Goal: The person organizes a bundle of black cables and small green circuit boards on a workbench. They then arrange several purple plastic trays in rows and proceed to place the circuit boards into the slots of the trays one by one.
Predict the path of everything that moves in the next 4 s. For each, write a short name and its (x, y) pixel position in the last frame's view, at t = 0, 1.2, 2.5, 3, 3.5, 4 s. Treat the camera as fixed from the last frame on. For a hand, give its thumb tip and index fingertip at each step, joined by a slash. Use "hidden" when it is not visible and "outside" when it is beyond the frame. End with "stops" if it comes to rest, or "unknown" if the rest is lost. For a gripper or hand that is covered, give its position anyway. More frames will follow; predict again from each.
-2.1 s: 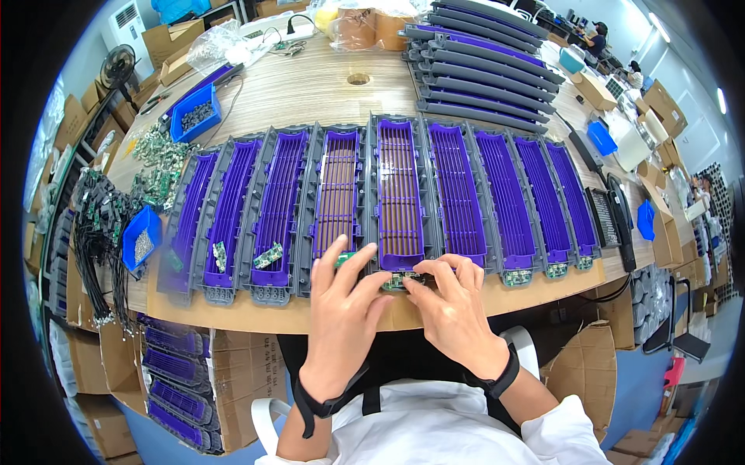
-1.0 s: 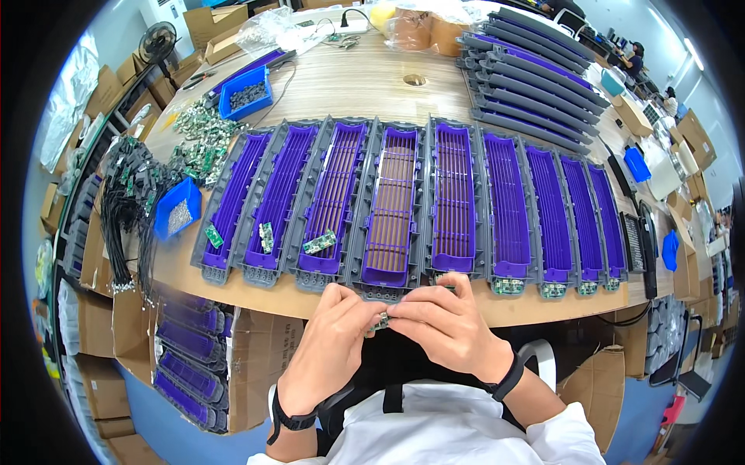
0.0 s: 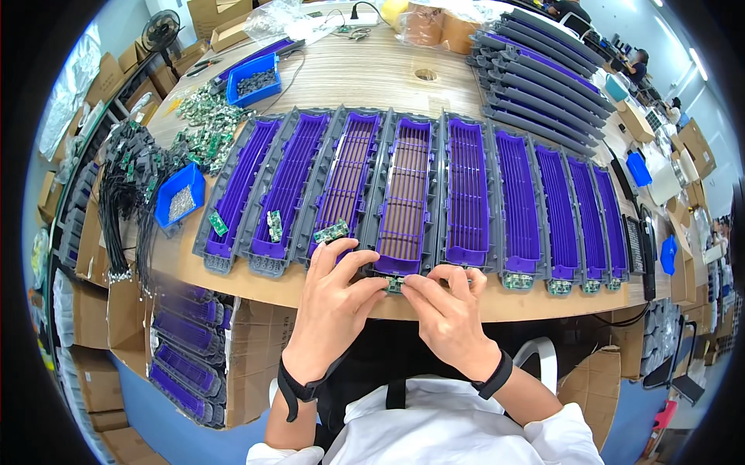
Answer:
small green circuit board: (332, 231) (333, 233) (323, 276) (325, 273) stops
left hand: (375, 294)/(381, 282) (342, 275)/(344, 254) (331, 271)/(314, 268) (317, 288)/(311, 265) (315, 283)/(315, 270) (282, 272)/(277, 245)
right hand: (418, 306)/(412, 288) (430, 302)/(413, 283) (350, 296)/(343, 286) (355, 289)/(347, 276) (356, 285)/(348, 272) (357, 294)/(345, 277)

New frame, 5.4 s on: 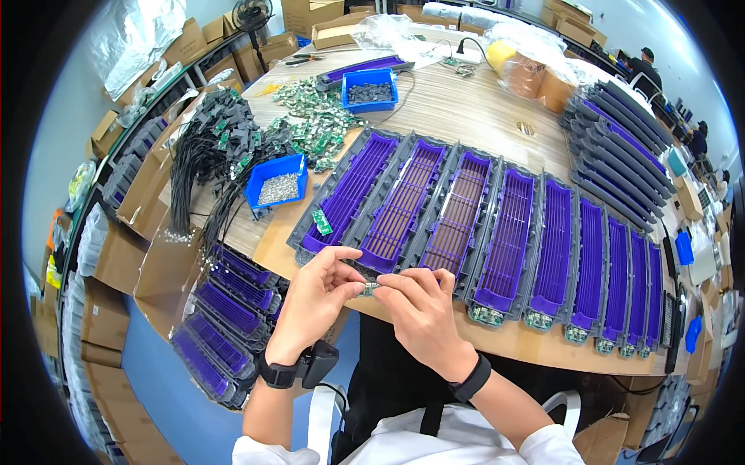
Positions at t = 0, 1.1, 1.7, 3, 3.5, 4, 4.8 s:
small green circuit board: (321, 222) (321, 222) (321, 222) (321, 275) (309, 262) (313, 261) (316, 262)
left hand: (359, 288)/(360, 255) (355, 284)/(360, 270) (332, 267)/(335, 251) (329, 295)/(309, 255) (305, 284)/(303, 247) (302, 268)/(305, 255) (301, 270)/(305, 252)
right hand: (392, 302)/(383, 294) (389, 296)/(382, 278) (394, 301)/(382, 280) (335, 290)/(335, 281) (331, 288)/(321, 268) (326, 281)/(324, 266) (336, 293)/(324, 265)

